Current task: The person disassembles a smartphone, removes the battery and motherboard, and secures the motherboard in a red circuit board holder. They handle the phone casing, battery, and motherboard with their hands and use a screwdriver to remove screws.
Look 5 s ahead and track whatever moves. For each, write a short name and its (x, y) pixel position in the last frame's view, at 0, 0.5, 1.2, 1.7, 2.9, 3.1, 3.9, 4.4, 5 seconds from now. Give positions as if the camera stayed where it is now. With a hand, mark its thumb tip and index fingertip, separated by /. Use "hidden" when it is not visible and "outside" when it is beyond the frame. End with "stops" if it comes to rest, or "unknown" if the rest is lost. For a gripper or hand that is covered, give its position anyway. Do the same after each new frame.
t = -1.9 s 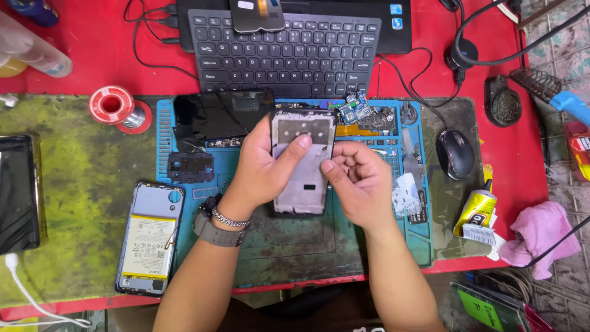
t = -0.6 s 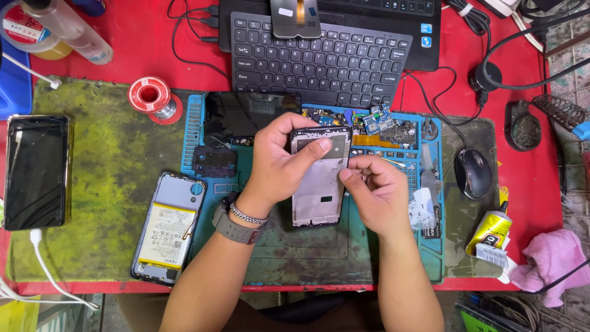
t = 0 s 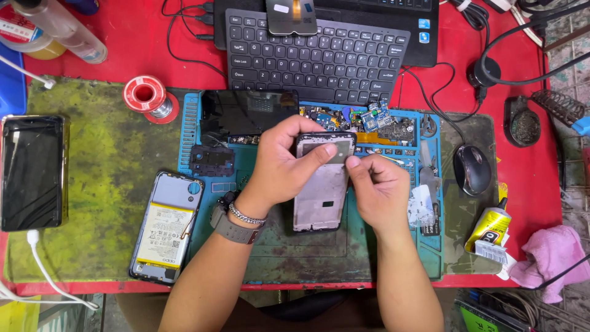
phone chassis with motherboard: (323, 182) (318, 160) (342, 130) (305, 181) (284, 226) (284, 226) (284, 226) (284, 226) (288, 223)
white and yellow battery: (165, 234) (165, 234) (165, 234) (165, 234) (165, 234) (169, 238) (112, 284) outside outside
metal tweezers: hidden hidden (366, 186) hidden (409, 239) (389, 256) (324, 308) (314, 287) (311, 281)
left hand: (329, 147)/(323, 134) (294, 117)/(288, 111) (285, 112)/(290, 92) (290, 293)/(288, 286) (158, 307)/(158, 299) (158, 288)/(167, 246) (144, 284)/(105, 209) (233, 304)/(232, 244) (251, 263)/(264, 219)
right hand: (352, 156)/(350, 176) (392, 140)/(371, 149) (398, 132)/(398, 144) (349, 165)/(353, 169) (385, 238)/(391, 222) (320, 323)/(306, 308) (310, 297)/(302, 295) (306, 290)/(302, 284) (305, 288)/(304, 281)

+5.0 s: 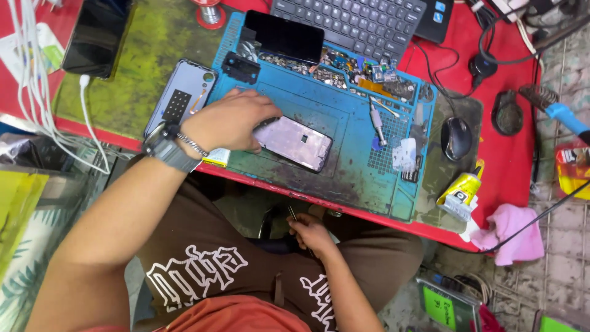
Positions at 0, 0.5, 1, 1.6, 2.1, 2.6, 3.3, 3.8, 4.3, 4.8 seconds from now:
phone chassis with motherboard: (291, 142) (303, 127) (298, 145) stops
white and yellow battery: (218, 156) (218, 156) (218, 156) (212, 139) (235, 135) (312, 150) (355, 138) (343, 147) (332, 147) (328, 146)
left hand: (256, 152)/(275, 119) (270, 125)/(282, 119) (276, 126)/(282, 123) (207, 159)/(227, 115) (234, 117)/(240, 120) (290, 148)/(290, 128) (313, 135)/(326, 125) (321, 138)/(330, 131) (320, 138)/(328, 131) (315, 138)/(326, 132)

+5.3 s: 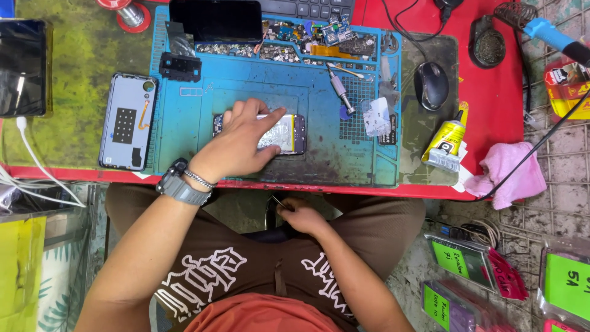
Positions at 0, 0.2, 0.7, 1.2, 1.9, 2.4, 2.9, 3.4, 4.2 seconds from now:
blue-grey phone back cover: (129, 122) (129, 122) (129, 122) (129, 122) (129, 122) (129, 122) (129, 122) (129, 122) (105, 128)
metal tweezers: (280, 203) (281, 203) (282, 204) (281, 208) (285, 202) (291, 168) (300, 118) stops
left hand: (276, 151)/(282, 116) (276, 152)/(283, 116) (277, 151)/(280, 116) (276, 151)/(278, 120) (190, 97)/(191, 91) (174, 111)/(184, 96) (158, 115)/(168, 115) (161, 114)/(169, 115) (130, 148)/(86, 133)
right hand: (279, 208)/(278, 211) (278, 208)/(279, 210) (281, 208)/(281, 208) (281, 213)/(284, 210) (284, 206)/(287, 214) (297, 215)/(289, 202) (316, 135)/(307, 118) stops

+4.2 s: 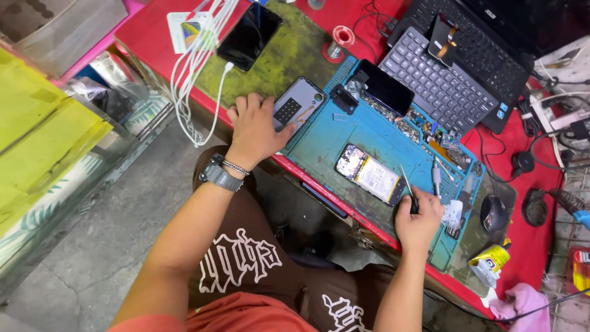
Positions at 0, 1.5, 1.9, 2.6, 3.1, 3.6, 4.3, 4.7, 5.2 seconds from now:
blue-grey phone back cover: (293, 109) (345, 138) (366, 145) (366, 145) (330, 142) (331, 149) stops
small SIM card tray: (340, 117) (340, 117) (326, 122) (299, 133) (338, 147) stops
left hand: (292, 130)/(270, 102) (300, 161)/(309, 119) (339, 124)/(340, 118) (288, 136)/(285, 131) (297, 162)/(314, 126) (363, 148)/(365, 146) (380, 156)/(377, 160) (351, 120)/(358, 126) (353, 121)/(349, 129)
right hand: (407, 198)/(412, 188) (414, 201)/(424, 194) stops

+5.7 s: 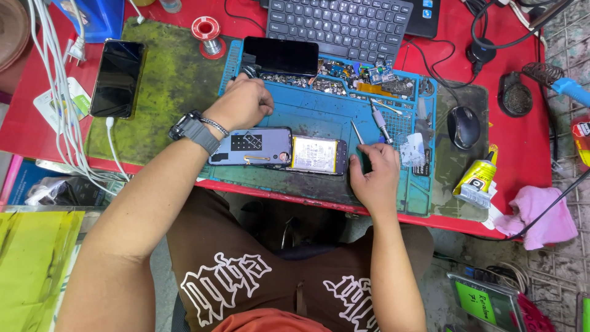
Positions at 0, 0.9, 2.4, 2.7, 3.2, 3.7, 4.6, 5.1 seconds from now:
left hand: (268, 111)/(269, 113) (263, 111)/(261, 114) (250, 139)/(241, 138) (247, 140)/(238, 140) (245, 137)/(241, 139) (255, 117)/(254, 116) (259, 107)/(257, 107) (257, 109)/(251, 115)

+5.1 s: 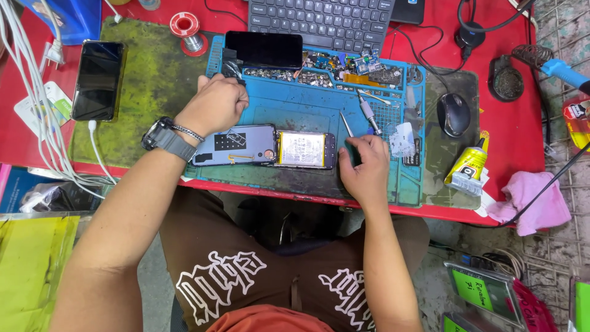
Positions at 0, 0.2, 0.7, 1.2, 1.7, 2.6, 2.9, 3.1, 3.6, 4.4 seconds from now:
phone chassis with motherboard: (295, 149) (295, 149) (295, 149) (295, 149) (295, 149) (295, 150) (294, 151) (293, 152) (302, 143) (313, 132)
white and yellow battery: (301, 149) (301, 149) (301, 149) (301, 149) (301, 149) (302, 150) (302, 151) (302, 152) (310, 145) (320, 137)
blue-grey phone back cover: (233, 146) (233, 146) (233, 146) (233, 146) (233, 146) (234, 144) (213, 148) (201, 155) (214, 159) (236, 153)
small SIM card tray: (236, 139) (236, 139) (236, 139) (236, 139) (236, 139) (232, 138) (211, 143) (199, 149) (213, 153) (241, 146)
left hand: (242, 105)/(236, 112) (244, 107)/(238, 113) (246, 112)/(242, 107) (232, 132)/(223, 135) (228, 136)/(222, 138) (227, 171)/(231, 125) (205, 176)/(209, 129) (192, 182)/(193, 139) (207, 187)/(205, 147) (323, 161)/(305, 135)
right hand: (343, 149)/(346, 142) (342, 149)/(346, 142) (343, 149)/(346, 143) (343, 149)/(347, 143) (343, 150)/(347, 143) (319, 171)/(325, 137) (317, 175)/(324, 141) (315, 177)/(323, 139) (317, 171)/(333, 136) (321, 159)/(345, 135)

